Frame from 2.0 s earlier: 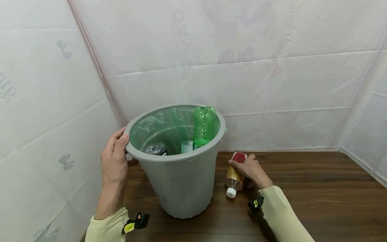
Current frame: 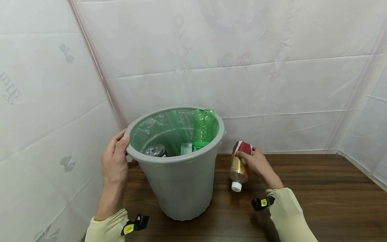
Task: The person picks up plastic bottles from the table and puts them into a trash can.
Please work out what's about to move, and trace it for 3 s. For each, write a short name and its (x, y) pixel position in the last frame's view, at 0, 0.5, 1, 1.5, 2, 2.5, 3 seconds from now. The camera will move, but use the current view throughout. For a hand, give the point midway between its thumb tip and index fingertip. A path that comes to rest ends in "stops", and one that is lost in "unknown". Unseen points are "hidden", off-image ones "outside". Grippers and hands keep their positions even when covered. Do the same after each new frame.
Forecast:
plastic bottle with red and gold label and white cap: (240, 165) (241, 161) (241, 157) (241, 154) (241, 150) (242, 139) (244, 119)
right hand: (240, 152) (243, 146) (244, 143) (244, 139) (244, 136) (246, 123) (248, 106)

